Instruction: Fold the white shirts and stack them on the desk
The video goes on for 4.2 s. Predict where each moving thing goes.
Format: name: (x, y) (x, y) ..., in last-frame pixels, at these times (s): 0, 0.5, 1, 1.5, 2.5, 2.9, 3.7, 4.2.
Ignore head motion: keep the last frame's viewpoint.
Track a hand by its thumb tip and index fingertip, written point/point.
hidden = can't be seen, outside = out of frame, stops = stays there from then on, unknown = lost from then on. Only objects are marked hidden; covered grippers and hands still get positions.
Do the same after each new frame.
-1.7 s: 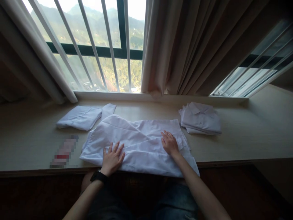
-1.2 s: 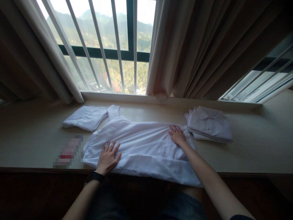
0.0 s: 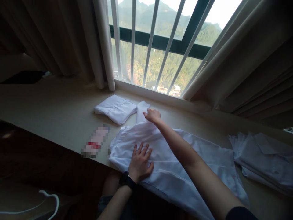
white long-sleeved shirt: (167, 161) (163, 158) (177, 167) (174, 160) (168, 156) (159, 149) (165, 154) (167, 153)
left hand: (154, 163)/(154, 150) (154, 164)/(153, 150) (151, 162)/(152, 149) (143, 123)/(140, 120) (180, 163)/(183, 153) (183, 164)/(189, 157) (221, 167)/(217, 157) (227, 176)/(233, 174)
right hand: (142, 116)/(147, 115) (151, 77)/(151, 80) (199, 66)/(207, 62) (237, 47)/(249, 39) (205, 112)/(205, 108) (214, 145)/(212, 140) (242, 145)/(233, 143) (241, 146)/(234, 143)

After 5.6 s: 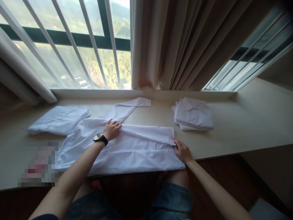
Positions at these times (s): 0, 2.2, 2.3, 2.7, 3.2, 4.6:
white long-sleeved shirt: (123, 147) (120, 154) (121, 156) (123, 154) (122, 150) (124, 144)
right hand: (176, 146)/(171, 139) (141, 172)/(139, 167) (144, 161)/(143, 154) (159, 132)/(158, 131) (144, 121)/(143, 113) (168, 142)/(168, 135)

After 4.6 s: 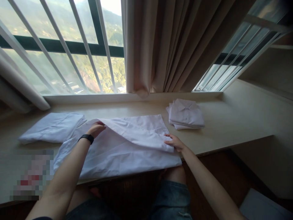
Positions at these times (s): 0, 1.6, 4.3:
white long-sleeved shirt: (123, 147) (122, 148) (123, 156)
right hand: (165, 142)/(164, 135) (165, 146)/(163, 143) (176, 175)/(171, 171)

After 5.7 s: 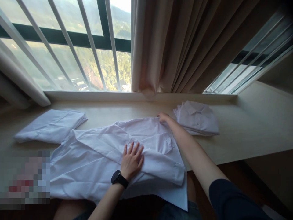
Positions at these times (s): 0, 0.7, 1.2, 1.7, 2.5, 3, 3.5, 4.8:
white long-sleeved shirt: (121, 159) (123, 163) (124, 166) (119, 164) (119, 167) (124, 174) (125, 168) (134, 157)
left hand: (144, 156)/(145, 147) (138, 154)/(138, 150) (118, 146)/(122, 141) (158, 189)/(167, 179) (178, 174)/(185, 166) outside/(146, 202) (94, 187)/(99, 179) (132, 158)/(133, 147)
right hand: (161, 121)/(157, 117) (177, 151)/(173, 148) (179, 154)/(176, 154) (185, 191)/(192, 182) (190, 191)/(191, 179) (202, 205)/(196, 196) (202, 179)/(202, 174) (147, 151)/(145, 142)

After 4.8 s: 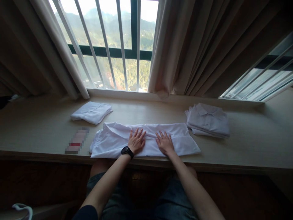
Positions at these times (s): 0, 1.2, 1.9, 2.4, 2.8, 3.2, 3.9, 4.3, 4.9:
white long-sleeved shirt: (146, 141) (143, 143) (142, 142) (141, 140) (141, 140) (142, 140) (138, 141) stops
left hand: (145, 140)/(146, 132) (120, 135)/(120, 135) (140, 132)/(142, 133) unknown
right hand: (157, 139)/(156, 132) (146, 137)/(145, 134) (139, 125)/(137, 124) (141, 124)/(139, 124) (142, 128)/(141, 129) (143, 136)/(140, 134) (160, 132)/(158, 126) (195, 136)/(190, 129) (170, 138)/(168, 132)

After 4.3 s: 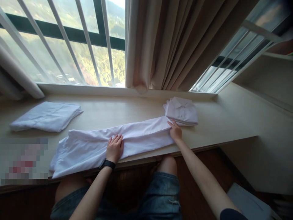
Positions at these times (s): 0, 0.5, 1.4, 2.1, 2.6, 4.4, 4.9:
white long-sleeved shirt: (117, 144) (117, 145) (119, 146) (127, 147) (129, 148) hidden (130, 146)
left hand: (123, 142)/(124, 137) (124, 145)/(127, 137) (124, 140)/(129, 135) (121, 144)/(122, 136) (88, 136)/(83, 128) unknown
right hand: (173, 129)/(168, 123) (151, 135)/(148, 129) (166, 133)/(160, 126) (154, 142)/(151, 136) stops

